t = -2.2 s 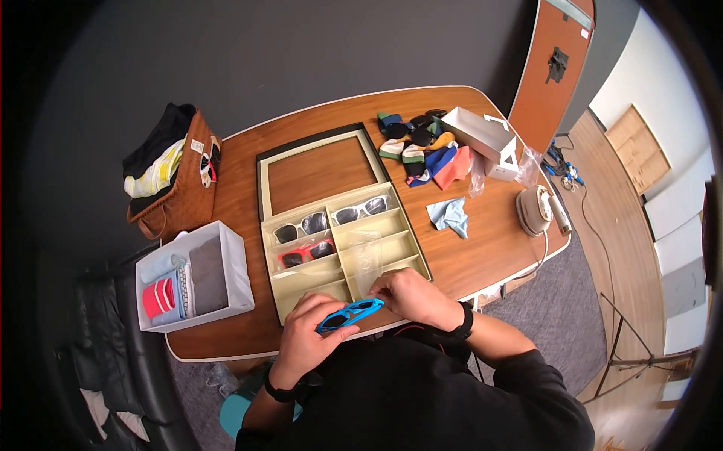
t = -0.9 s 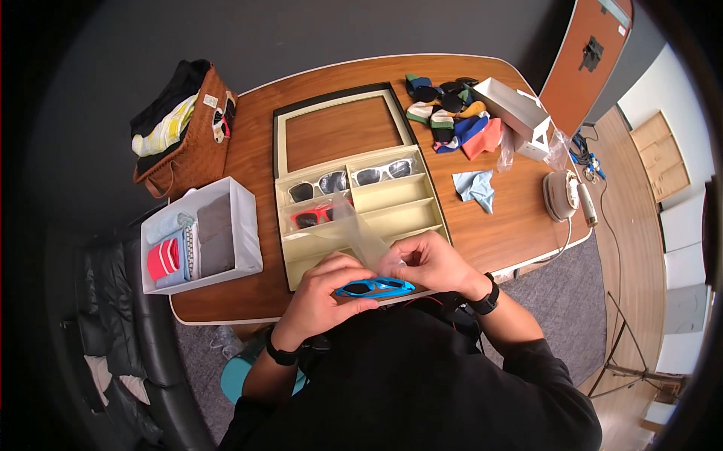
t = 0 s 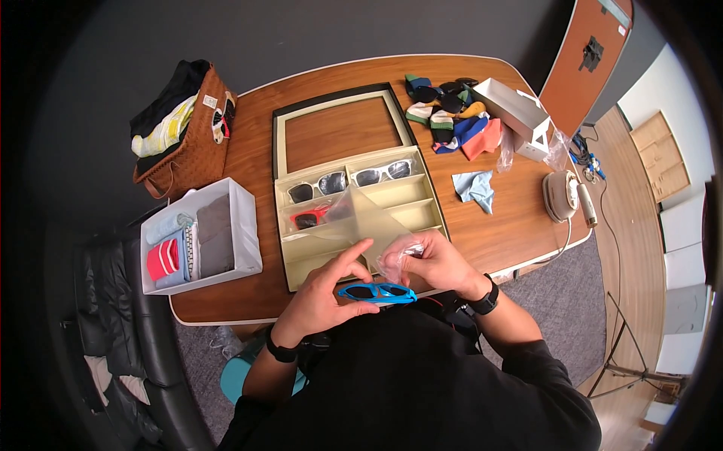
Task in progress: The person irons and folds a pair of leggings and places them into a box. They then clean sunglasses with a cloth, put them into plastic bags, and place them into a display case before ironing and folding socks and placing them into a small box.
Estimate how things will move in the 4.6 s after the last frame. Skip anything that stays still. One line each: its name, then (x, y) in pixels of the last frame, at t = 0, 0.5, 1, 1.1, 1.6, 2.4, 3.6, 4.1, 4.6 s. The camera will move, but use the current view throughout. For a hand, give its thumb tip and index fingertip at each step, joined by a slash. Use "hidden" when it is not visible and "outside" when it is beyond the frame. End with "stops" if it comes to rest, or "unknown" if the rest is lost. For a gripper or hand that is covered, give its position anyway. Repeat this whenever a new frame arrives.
blue-framed sunglasses: (376, 293) (377, 306) (373, 295) (372, 294) (379, 291) (355, 282) (321, 292) (331, 274) (334, 256)
clear plastic sleeve: (368, 231) (362, 245) (353, 241) (353, 241) (421, 206) (374, 233) (351, 226) (343, 214) (358, 221)
left hand: (377, 311)/(371, 245) (374, 320)/(382, 261) (374, 309)/(374, 264) (373, 309)/(373, 263) (379, 311)/(373, 277) (358, 296)/(344, 278) (324, 305)/(311, 297) (337, 285)/(323, 272) (339, 272)/(321, 247)
right hand: (391, 259)/(382, 264) (388, 285)/(382, 286) (395, 255)/(387, 260) (397, 250)/(391, 254) (419, 236)/(429, 243) (376, 247)/(375, 248) (338, 261)/(342, 258) (334, 268)/(340, 263) (342, 270)/(346, 265)

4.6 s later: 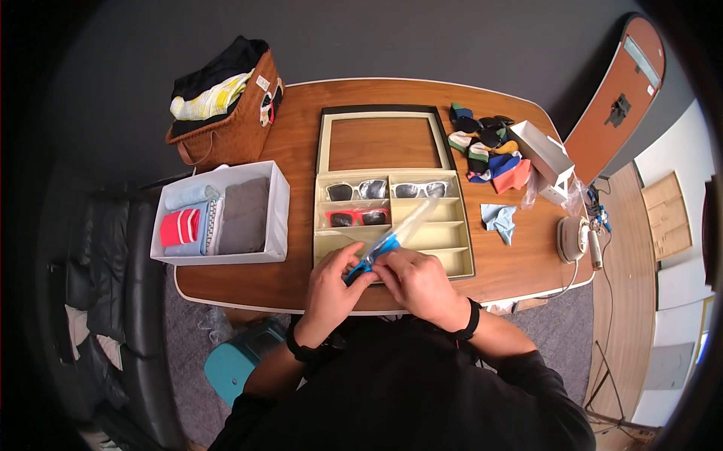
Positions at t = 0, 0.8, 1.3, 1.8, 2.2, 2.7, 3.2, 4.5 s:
blue-framed sunglasses: (372, 257) (397, 266) (405, 263) (417, 247) (418, 240) (415, 279) (434, 286) (426, 214)
clear plastic sleeve: (403, 228) (432, 220) (444, 220) (438, 227) (422, 237) (414, 275) (433, 286) (426, 213)
left hand: (372, 273)/(359, 246) (394, 280)/(389, 261) (385, 299)/(381, 268) (394, 290)/(386, 272) (391, 285)/(381, 270) (389, 289)/(409, 261) (413, 278)/(427, 261) (405, 214)/(403, 204)
right hand: (378, 271)/(384, 267) (403, 252)/(398, 244) (425, 234)/(419, 234) (421, 243)/(413, 243) (401, 264)/(395, 260) (422, 297)/(404, 299) (455, 280)/(424, 294) (454, 209)/(454, 205)

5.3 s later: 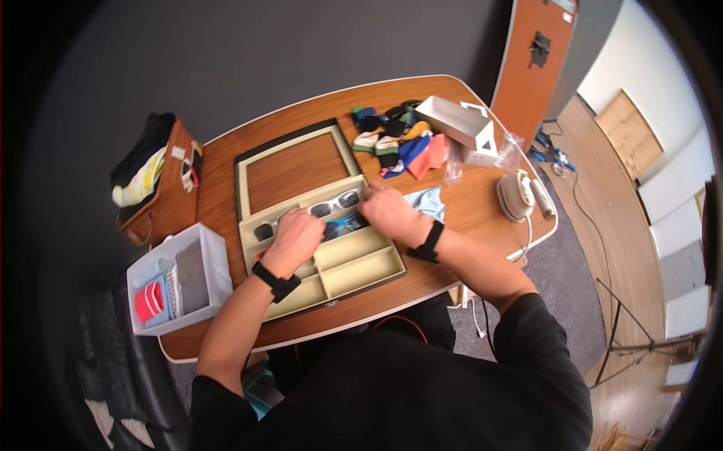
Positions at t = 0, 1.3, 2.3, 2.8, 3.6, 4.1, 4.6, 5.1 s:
light blue cleaning cloth: (427, 203) (380, 122) (373, 196) (369, 284) (354, 288) (376, 266) (397, 225) (463, 214)
black round sunglasses: (382, 125) (378, 124) (365, 198) (374, 268) (335, 270) (331, 270) (311, 257) (308, 248)
left hand: (318, 237)/(314, 234) (299, 305)/(289, 300) (306, 299)/(300, 294) (355, 296)/(347, 294) (322, 302)/(315, 293) (300, 293)/(293, 288) (306, 294)/(301, 287) (313, 281)/(306, 274)
right hand: (369, 211)/(372, 210) (387, 125)/(390, 121) (386, 202)/(380, 191) (383, 297)/(374, 285) (356, 290)/(351, 272) (373, 257)/(372, 249) (414, 218)/(410, 210) (471, 198)/(476, 194)

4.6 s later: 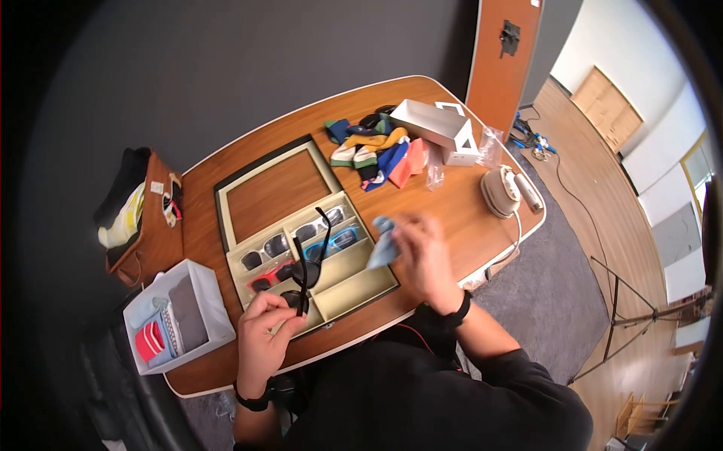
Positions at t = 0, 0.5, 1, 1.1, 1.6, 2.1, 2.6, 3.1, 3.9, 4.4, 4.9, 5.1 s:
light blue cleaning cloth: (384, 241) (450, 219) (373, 245) (366, 245) (366, 270) (367, 247) (376, 241) (394, 241) (363, 272) (365, 273) (349, 289) (353, 292)
black round sunglasses: (302, 284) (298, 277) (353, 247) (349, 248) (342, 254) (327, 260) (332, 264) (360, 289) (386, 338) (394, 351) (394, 345) (399, 344)
left hand: (302, 322)/(296, 316) (307, 310)/(299, 304) (368, 276)/(359, 272) (365, 272)/(357, 270) (357, 287)/(352, 284) (360, 291)/(353, 289) (362, 309)/(353, 306) (358, 320)/(349, 317) (355, 298)/(357, 280) (355, 316)/(359, 300) (355, 319)/(358, 305) (356, 325)/(358, 308)
right hand: (400, 232)/(395, 224) (456, 202)/(461, 197) (408, 230)/(377, 236) (405, 241)/(374, 236) (359, 271)/(358, 259) (373, 230)/(366, 227) (377, 230)/(372, 221) (387, 244)/(384, 233) (364, 280)/(360, 270) (378, 267)/(372, 258) (366, 276)/(361, 275) (367, 277)/(363, 275)

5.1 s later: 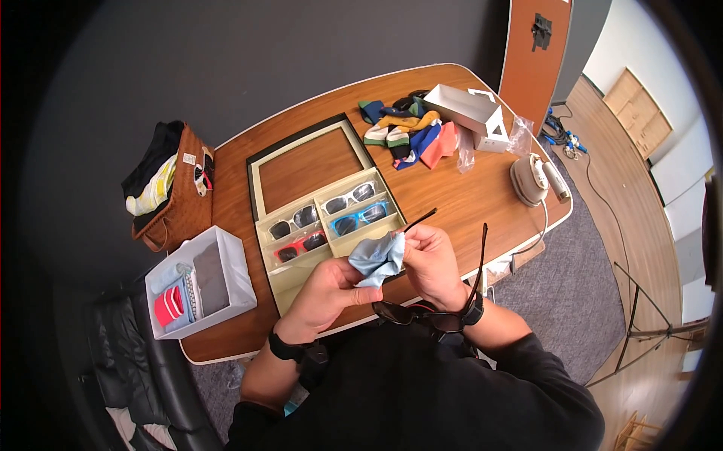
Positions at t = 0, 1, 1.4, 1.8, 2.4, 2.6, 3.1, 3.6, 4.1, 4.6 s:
light blue cleaning cloth: (378, 258) (435, 201) (380, 222) (365, 231) (369, 234) (368, 237) (368, 238) (371, 246) (370, 248) (369, 254)
black round sunglasses: (419, 316) (349, 229) (364, 207) (368, 207) (376, 216) (377, 216) (379, 213) (383, 220) (383, 223) (382, 230)
left hand: (378, 291)/(382, 275) (331, 279)/(326, 269) (353, 259)/(354, 251) (359, 258)/(358, 252) (365, 270)/(368, 263) (362, 268)/(364, 261) (360, 268)/(364, 263) (361, 275)/(365, 271) (358, 275)/(363, 271) (357, 280)/(360, 275)
right hand: (393, 244)/(390, 242) (448, 194)/(440, 193) (391, 229)/(383, 227) (376, 231)/(373, 229) (370, 233)/(371, 229) (371, 238)/(368, 230) (369, 245)/(365, 231) (377, 252)/(366, 240) (371, 253)/(358, 247) (369, 242)/(356, 251)

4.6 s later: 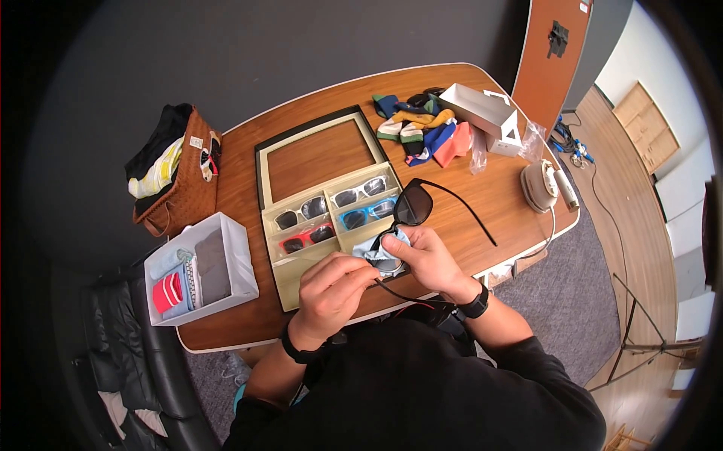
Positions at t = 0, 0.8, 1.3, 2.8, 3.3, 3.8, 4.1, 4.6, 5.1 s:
light blue cleaning cloth: (382, 250) (403, 221) (405, 222) (442, 260) (470, 199) stops
black round sunglasses: (398, 227) (388, 238) (395, 245) (387, 263) (374, 235) (387, 241) (380, 226) (382, 230) (384, 234)
left hand: (368, 277)/(373, 272) (360, 282)/(362, 274) (367, 287)/(371, 282) (343, 296)/(350, 291) (333, 268)/(334, 262) (347, 283)/(351, 274) (348, 277)/(352, 270) (352, 281)/(358, 276) (367, 292)/(366, 278)
right hand: (383, 238)/(368, 247) (422, 209)/(393, 209) (409, 214)/(400, 214) (437, 258)/(444, 264) (459, 204)/(454, 181) (394, 246)/(402, 186) (403, 234)/(396, 215) (390, 240)/(376, 225) (378, 247)/(373, 228)

